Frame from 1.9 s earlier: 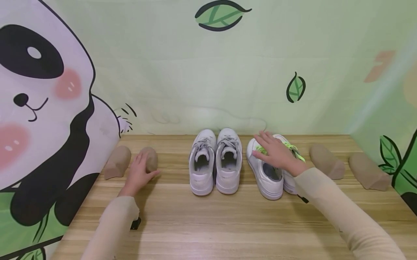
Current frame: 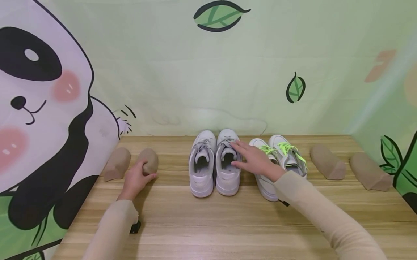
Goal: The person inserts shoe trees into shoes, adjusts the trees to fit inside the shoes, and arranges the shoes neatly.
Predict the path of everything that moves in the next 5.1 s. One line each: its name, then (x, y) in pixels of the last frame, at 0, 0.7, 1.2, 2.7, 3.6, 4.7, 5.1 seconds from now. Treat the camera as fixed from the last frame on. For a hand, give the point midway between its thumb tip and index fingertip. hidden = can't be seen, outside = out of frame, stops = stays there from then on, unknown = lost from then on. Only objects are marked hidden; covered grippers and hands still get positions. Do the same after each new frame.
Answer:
brown shoe tree: (148, 160) (149, 159) (151, 159) (171, 152) (193, 158) (216, 164) (220, 166)
left hand: (155, 164) (154, 163) (156, 162) (173, 157) (191, 163) (211, 169) (216, 169)

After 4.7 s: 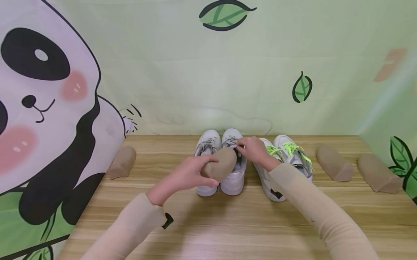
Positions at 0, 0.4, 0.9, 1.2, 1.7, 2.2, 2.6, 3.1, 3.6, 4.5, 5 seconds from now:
brown shoe tree: (220, 164) (225, 165) (220, 163) (220, 163) (221, 164) (222, 164) (222, 165) (229, 166) (234, 166) stops
left hand: (216, 168) (220, 169) (216, 166) (216, 166) (216, 168) (217, 168) (217, 169) (223, 169) (228, 169) (232, 169) (233, 169)

